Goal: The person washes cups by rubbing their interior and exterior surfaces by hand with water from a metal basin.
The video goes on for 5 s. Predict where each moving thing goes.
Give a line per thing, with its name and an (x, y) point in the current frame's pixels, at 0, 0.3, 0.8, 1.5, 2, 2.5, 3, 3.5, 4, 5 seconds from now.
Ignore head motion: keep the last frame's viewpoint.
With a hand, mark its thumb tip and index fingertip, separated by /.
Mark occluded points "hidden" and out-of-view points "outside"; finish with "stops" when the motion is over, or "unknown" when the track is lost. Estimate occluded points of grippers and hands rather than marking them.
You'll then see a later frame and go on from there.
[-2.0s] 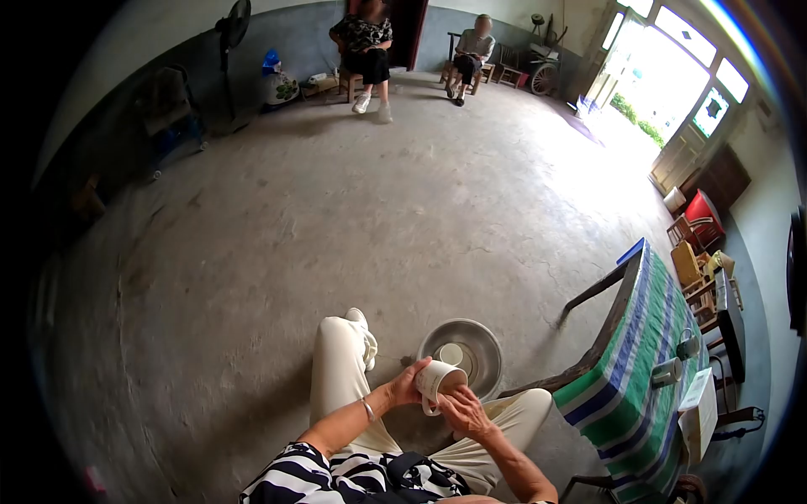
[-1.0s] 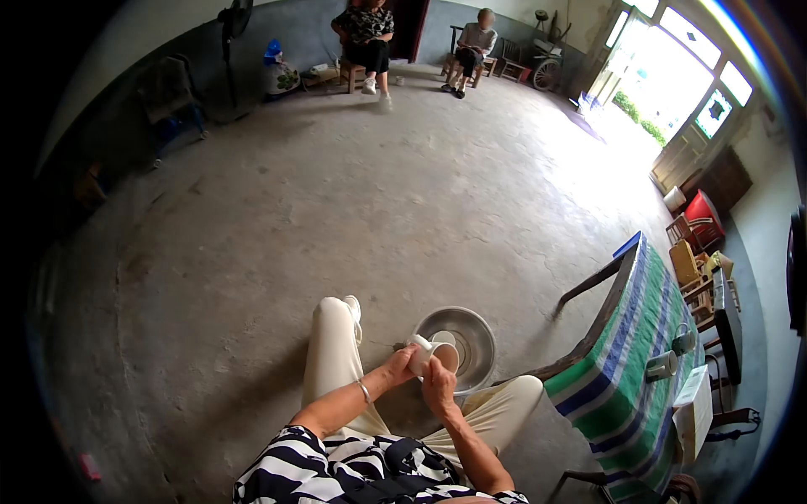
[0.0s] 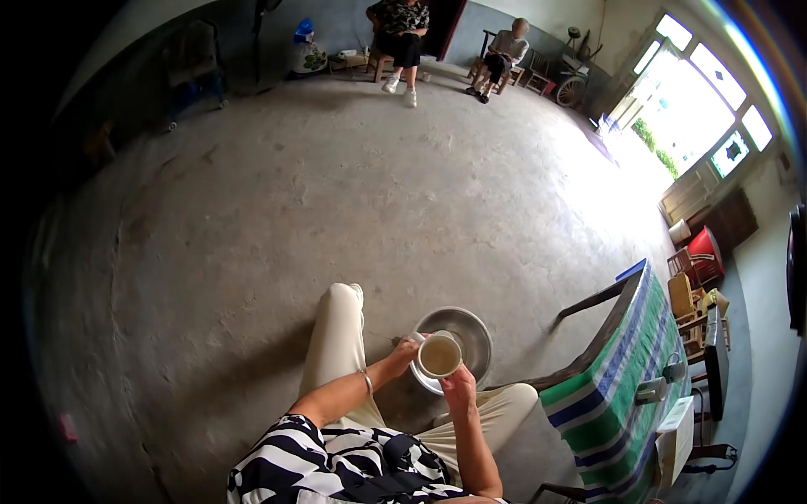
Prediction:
large white ceramic mug: (439, 355) (436, 358) (431, 357) (436, 357) (450, 357) (446, 363) (445, 369) (448, 365) (435, 382) (447, 369)
left hand: (426, 344)/(435, 344) (424, 331)/(428, 332) (419, 324)/(424, 328) (420, 352)/(424, 351) (433, 347)/(436, 345) (439, 350)/(440, 345) (429, 349)/(424, 358) (448, 359)/(441, 343) (447, 360)/(453, 355) (456, 373)/(455, 364)
right hand: (458, 361)/(449, 355) (460, 363)/(451, 362) (453, 366)/(428, 361) (455, 348)/(441, 352) (468, 352)/(467, 351) (471, 343)/(465, 345) (472, 356)/(454, 356) (474, 349)/(475, 341) (457, 361)/(448, 354) (454, 377)/(444, 383)

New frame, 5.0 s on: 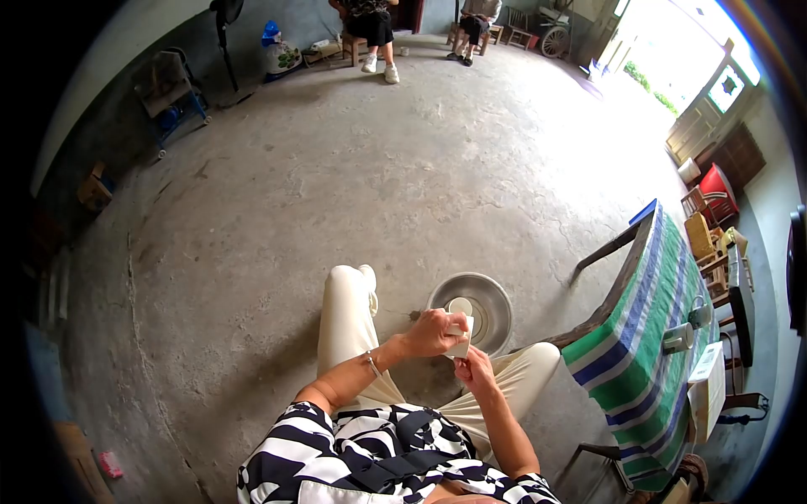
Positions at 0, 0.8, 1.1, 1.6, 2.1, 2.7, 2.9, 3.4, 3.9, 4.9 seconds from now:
large white ceramic mug: (456, 336) (446, 349) (448, 352) (450, 347) (470, 334) (468, 332) (467, 331) (469, 323) (460, 328) (464, 331)
left hand: (464, 339)/(462, 330) (451, 327)/(444, 319) (444, 320)/(441, 313) (456, 324)/(445, 321) (465, 334)/(455, 335) (454, 317)/(447, 315) (445, 313)/(436, 315) (443, 314)/(459, 314) (445, 322)/(456, 315) (467, 356)/(458, 303)
right hand: (466, 344)/(456, 352) (456, 371)/(462, 350) (479, 349)/(483, 323) (472, 327)/(464, 322) (504, 327)/(487, 317) (480, 338)/(491, 311) (487, 336)/(477, 317) (464, 335)/(491, 301) (450, 348)/(461, 316) (495, 333)/(480, 322)

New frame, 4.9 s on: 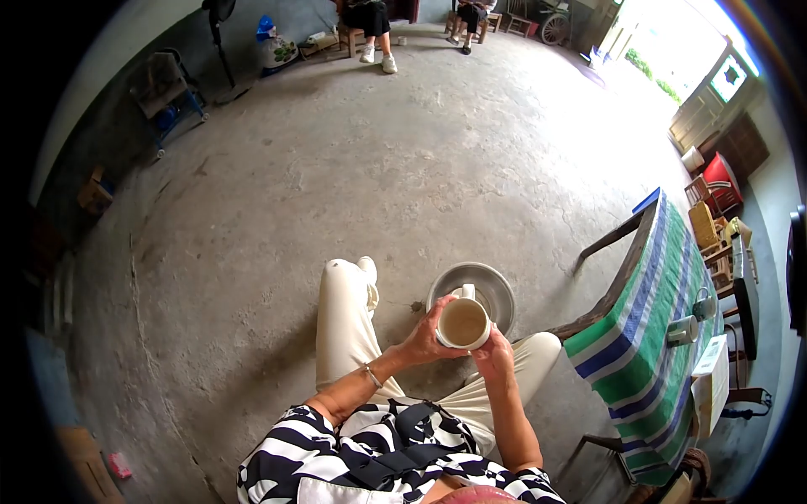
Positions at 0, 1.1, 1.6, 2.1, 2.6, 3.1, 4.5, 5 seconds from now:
large white ceramic mug: (463, 324) (466, 321) (469, 323) (464, 317) (466, 311) (474, 306) (453, 357) (456, 331)
left hand: (465, 350)/(456, 295) (460, 343)/(451, 295) (456, 351)/(453, 288) (467, 336)/(452, 281) (457, 322)/(446, 277) (446, 298)/(444, 311) (459, 325)/(443, 335) (456, 317)/(451, 319)
right hand: (495, 325)/(479, 315) (502, 314)/(490, 294) (505, 317)/(487, 307) (485, 325)/(488, 303) (479, 324)/(481, 298) (470, 323)/(494, 298) (465, 346)/(464, 334) (465, 332)/(457, 336)

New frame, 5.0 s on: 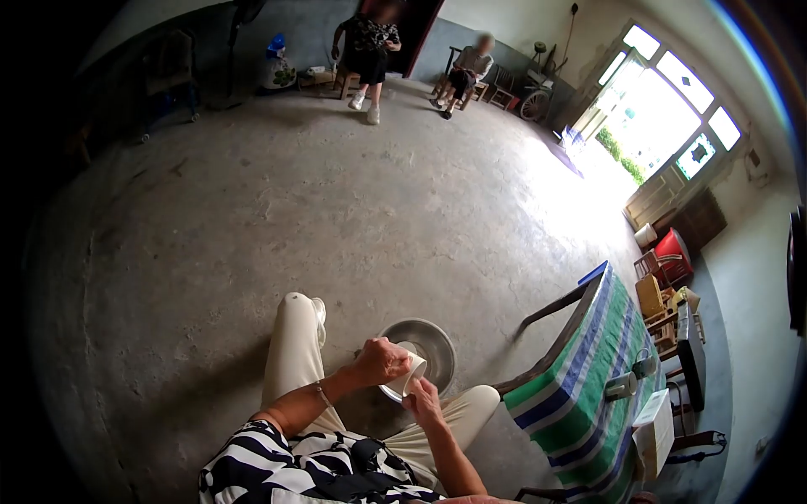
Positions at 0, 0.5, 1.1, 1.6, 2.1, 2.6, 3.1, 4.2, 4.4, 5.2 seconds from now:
large white ceramic mug: (405, 374) (404, 376) (395, 385) (402, 372) (401, 380) (403, 359) (418, 354) (404, 353) stops
left hand: (407, 360)/(401, 362) (408, 366)/(401, 366) (402, 358)/(385, 366) (408, 364)/(400, 365) (404, 351)/(389, 360) (407, 329)/(393, 336) (427, 329)/(413, 333) (412, 326)/(398, 331) stops
right hand: (412, 377)/(404, 381) (425, 372)/(410, 370) (418, 407)/(412, 396) (413, 372)/(401, 369) (428, 398)/(425, 385) (419, 362)/(425, 334) (438, 349)/(434, 351) (419, 374)/(416, 362) (429, 370)/(424, 359) (422, 347)/(421, 353)

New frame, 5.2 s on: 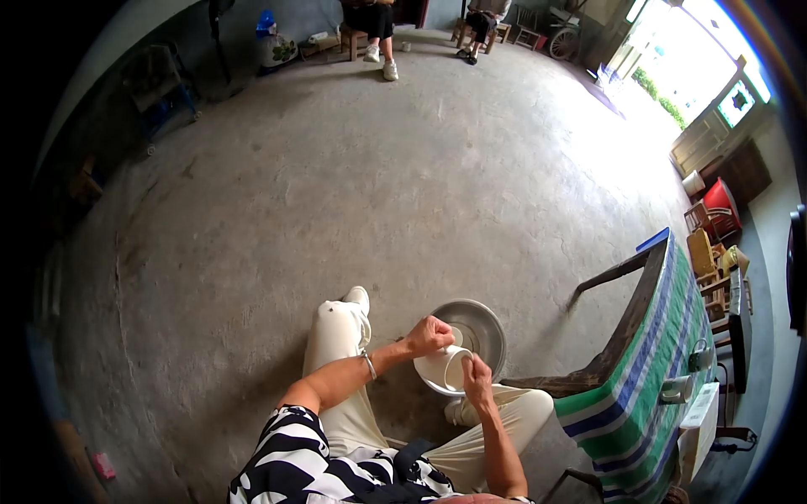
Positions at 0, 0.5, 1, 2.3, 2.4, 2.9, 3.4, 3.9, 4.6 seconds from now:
large white ceramic mug: (444, 367) (448, 362) (440, 356) (443, 366) (444, 367) (442, 366) (456, 352) (455, 364) (455, 353)
left hand: (452, 339)/(437, 346) (454, 338)/(447, 343) (444, 326)/(430, 336) (447, 334)/(433, 340) (451, 336)/(438, 342) (449, 334)/(434, 341) (456, 342)/(445, 346) (453, 335)/(444, 345) (433, 327)/(427, 338)
right hand: (464, 358)/(463, 362) (473, 371)/(465, 362) (443, 373)/(446, 360) (477, 384)/(475, 368) (480, 376)/(483, 355) (463, 350)/(465, 356) (451, 377)/(436, 375) (448, 378)/(459, 358) (474, 346)/(482, 337)

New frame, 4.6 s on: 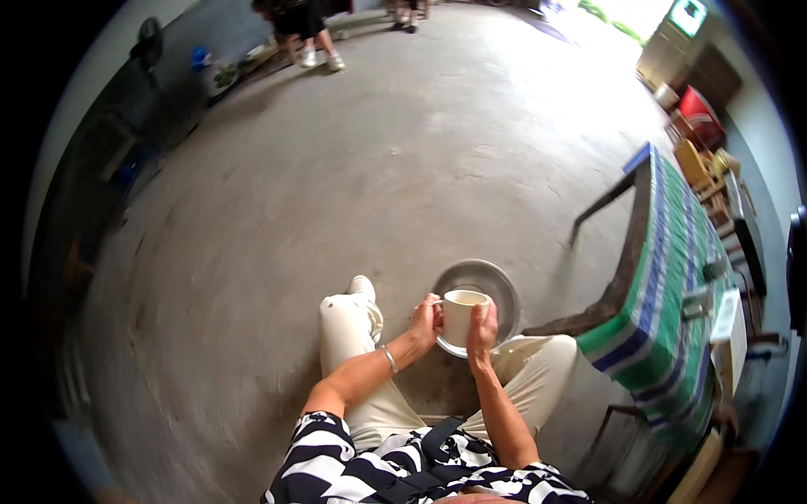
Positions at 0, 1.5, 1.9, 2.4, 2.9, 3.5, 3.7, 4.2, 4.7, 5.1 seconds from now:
large white ceramic mug: (463, 316) (481, 318) (473, 313) (463, 312) (464, 319) (467, 322) (462, 319) (466, 322) (464, 307) (466, 302)
left hand: (435, 296)/(432, 308) (446, 313)/(443, 333) (437, 304)/(438, 318) (433, 308)/(429, 322) (427, 303)/(426, 319) (436, 313)/(439, 319) (426, 308)/(427, 321) (432, 313)/(435, 320) (436, 295)/(435, 304) (436, 287)/(433, 297)
right hand: (478, 305)/(485, 294) (508, 319)/(507, 304) (499, 318)/(481, 308) (518, 322)/(503, 313) (493, 339)/(471, 340) (494, 329)/(481, 320) (488, 343)/(473, 336) (575, 321)/(552, 327) (620, 262)/(569, 219) (511, 304)/(512, 282)

